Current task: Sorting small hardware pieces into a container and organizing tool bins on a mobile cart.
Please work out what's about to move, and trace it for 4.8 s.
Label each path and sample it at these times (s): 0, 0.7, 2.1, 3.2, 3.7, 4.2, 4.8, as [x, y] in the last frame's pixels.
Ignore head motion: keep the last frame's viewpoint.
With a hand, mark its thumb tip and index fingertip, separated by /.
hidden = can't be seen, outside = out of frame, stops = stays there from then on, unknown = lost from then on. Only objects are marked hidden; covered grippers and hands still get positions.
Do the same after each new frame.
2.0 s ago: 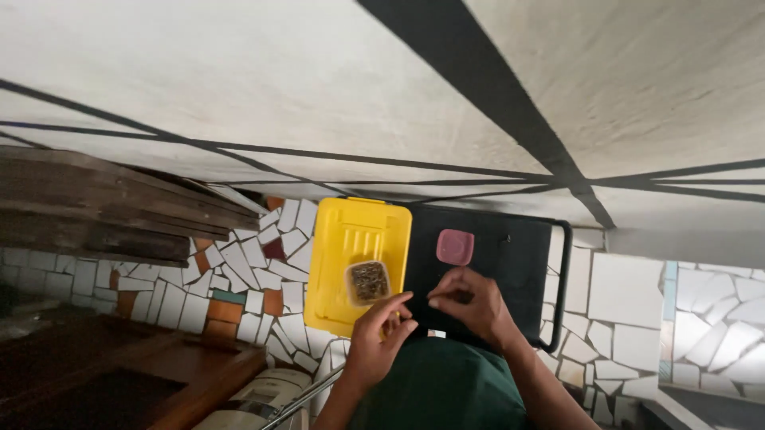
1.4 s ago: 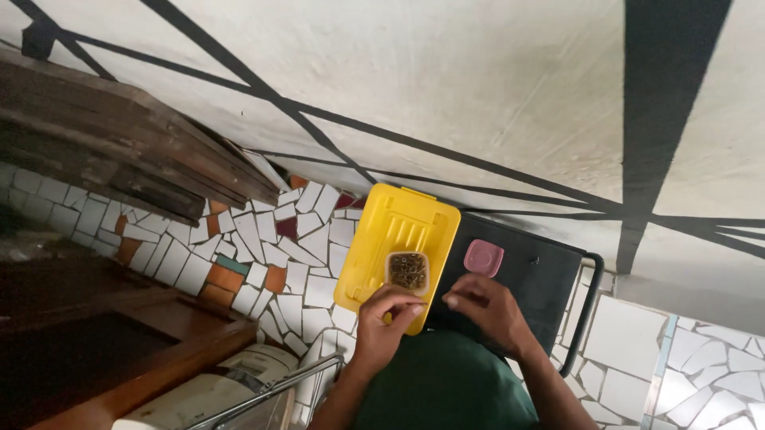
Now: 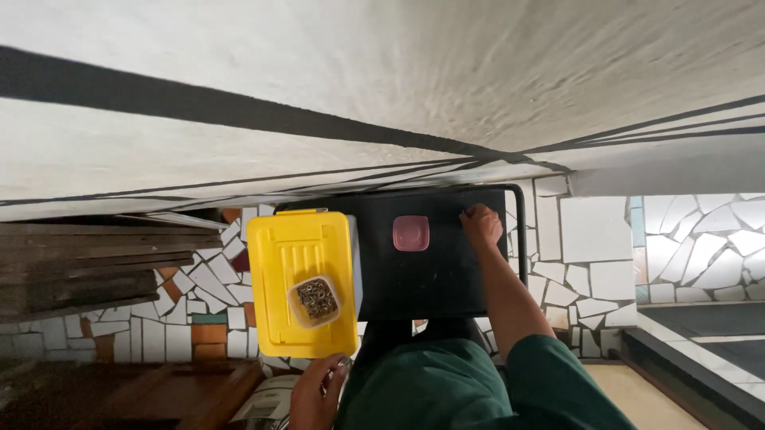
left hand: [342, 369]/[343, 357] [347, 368]/[348, 357] [274, 410]/[269, 401] [314, 368]/[315, 357] [322, 369]/[325, 358] [331, 373]/[334, 353] [298, 375]/[299, 372]
right hand: [463, 215]/[467, 214] [464, 223]/[468, 216] [302, 392]/[293, 367] [453, 223]/[458, 225] [446, 225]/[443, 225] [348, 360]/[349, 364] [333, 357]/[334, 348]

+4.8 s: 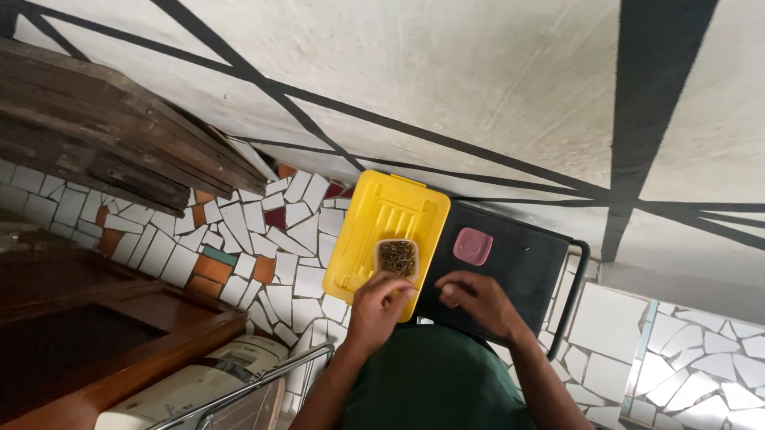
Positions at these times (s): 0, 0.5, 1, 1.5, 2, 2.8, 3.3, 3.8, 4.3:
small metal nail: [526, 248] [526, 248] [526, 248] [529, 239] [461, 271] hidden hidden hidden hidden
left hand: [414, 289]/[413, 288] [380, 267]/[382, 260] [414, 311]/[415, 305] [428, 312]/[427, 304] [473, 283]/[474, 268] [380, 263]/[384, 257] [358, 267]/[361, 262] [381, 305]/[384, 298] [394, 305]/[396, 298]
right hand: [442, 290]/[436, 285] [512, 286]/[512, 284] [533, 243]/[536, 240] [540, 236]/[533, 238] [478, 270]/[481, 266] [456, 261]/[457, 251] [476, 274]/[481, 267] [493, 246]/[492, 249] [486, 241]/[487, 244]

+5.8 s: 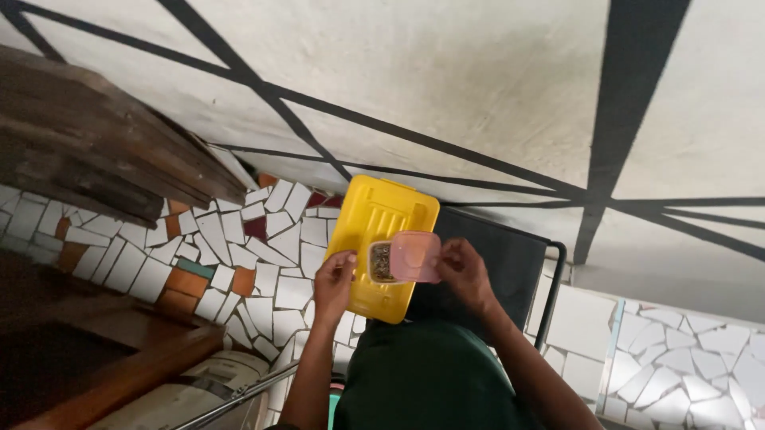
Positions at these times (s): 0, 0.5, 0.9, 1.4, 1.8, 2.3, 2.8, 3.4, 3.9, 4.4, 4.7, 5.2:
small pink square lid: [415, 257] [389, 260] [389, 261] [396, 274] [423, 277] [435, 273] [441, 276] [442, 278] [429, 264] [443, 286] [448, 286] [482, 263]
small clear tub of nails: [384, 262] [390, 263] [391, 264] [397, 276] [422, 279] [431, 276] [436, 278] [437, 280] [421, 266] [436, 287] [441, 288] [476, 266]
left hand: [353, 256]/[354, 252] [367, 261]/[362, 252] [367, 260]/[365, 254] [370, 252]/[370, 261] [410, 243]/[410, 244] [437, 237]/[438, 250] [435, 243]/[435, 254] [439, 242]/[442, 262] [419, 224]/[431, 256] [439, 248]/[443, 270] [445, 249]/[444, 268] [422, 277]/[428, 274]
right hand: [434, 260]/[439, 248] [397, 263]/[409, 246] [399, 257]/[405, 245] [401, 265]/[412, 254] [447, 252]/[432, 261] [458, 244]/[447, 267] [468, 241]/[451, 272] [465, 240]/[455, 270] [429, 290]/[436, 266] [452, 264]/[449, 257] [463, 275]/[456, 263] [498, 272]/[492, 278]

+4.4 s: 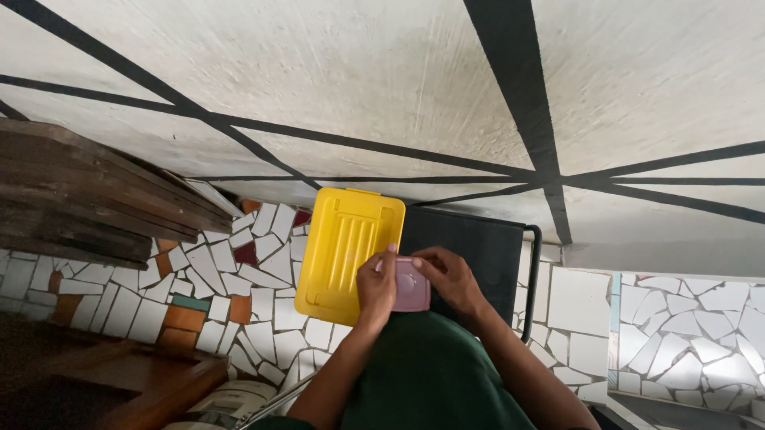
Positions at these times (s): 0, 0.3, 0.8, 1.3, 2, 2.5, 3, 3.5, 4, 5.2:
yellow plastic bin lid: [350, 256] [350, 256] [350, 256] [350, 256] [341, 257] [339, 257] [309, 264] [303, 247] [398, 254] [480, 260]
small pink square lid: [409, 284] [415, 284] [459, 256] [464, 256] hidden hidden [452, 263] stops
small clear tub of nails: [409, 287] [415, 286] [460, 257] [464, 258] hidden hidden hidden hidden hidden hidden
left hand: [394, 248]/[403, 268] [403, 248]/[407, 267] [387, 279]/[394, 275] [333, 318]/[336, 322] [323, 311]/[327, 317] [324, 312]/[326, 316] [274, 323]/[256, 317] [273, 318]/[233, 296] [350, 302]/[306, 248] [442, 297]/[435, 270]
right hand: [409, 261]/[408, 255] [418, 271]/[417, 260] [472, 263]/[468, 269] [483, 256]/[486, 267] [342, 200]/[352, 197] [345, 197]/[353, 187] [322, 200]/[318, 191] [364, 203]/[359, 182] [478, 255]/[475, 239] [529, 265]/[536, 247]

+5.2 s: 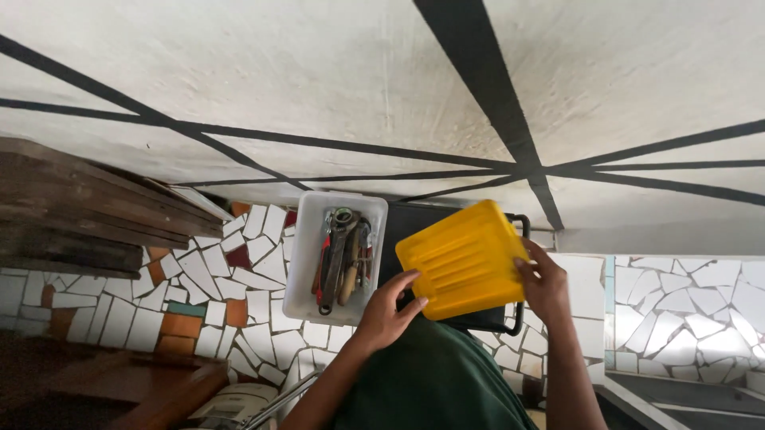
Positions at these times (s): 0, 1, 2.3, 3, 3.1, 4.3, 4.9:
yellow plastic bin lid: [464, 259] [393, 220] [356, 228] stops
small pink square lid: [441, 259] [441, 259] [447, 249] [354, 240] [347, 243] [318, 230] [316, 227]
small clear tub of nails: hidden hidden [449, 253] [363, 245] [357, 249] [321, 233] [318, 230]
left hand: [428, 299]/[420, 271] [394, 260]/[393, 248] [380, 297]/[377, 286] [333, 258]/[333, 253] [331, 255]/[332, 251] [322, 234]/[301, 232] [334, 239]/[316, 226]
right hand: [514, 262]/[521, 242] [404, 195]/[408, 204] [446, 272]/[454, 237] [351, 269]/[365, 224] [342, 271]/[355, 227] [431, 280]/[439, 269] [422, 276]/[428, 264]

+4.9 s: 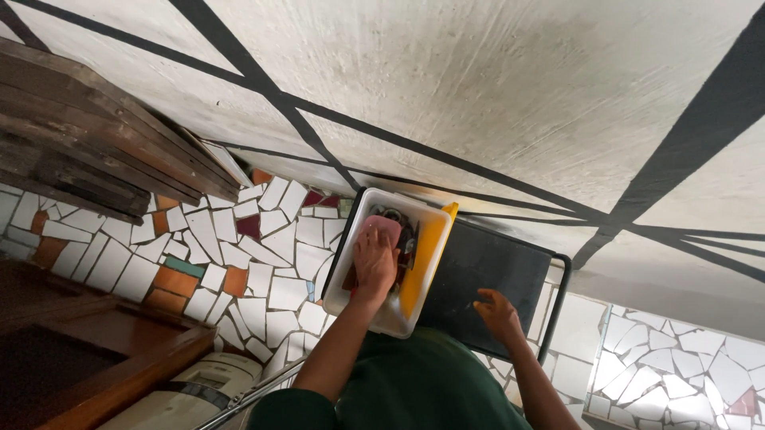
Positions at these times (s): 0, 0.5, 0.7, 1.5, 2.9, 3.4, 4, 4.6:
yellow plastic bin lid: [428, 259] [428, 259] [430, 266] [538, 306] [389, 271] stops
left hand: [400, 250]/[384, 232] [390, 285]/[381, 272] [378, 298]/[372, 284] [377, 302]/[372, 286] [336, 298]/[326, 283] [319, 317]/[352, 305] [362, 323]/[361, 322] [365, 330]/[352, 332]
right hand: [473, 304]/[478, 292] [459, 231]/[452, 204] [457, 228]/[450, 211] [604, 289]/[624, 254] [440, 225]/[444, 218] [410, 195]/[419, 218] [416, 205]/[412, 195] [417, 206]/[412, 197]

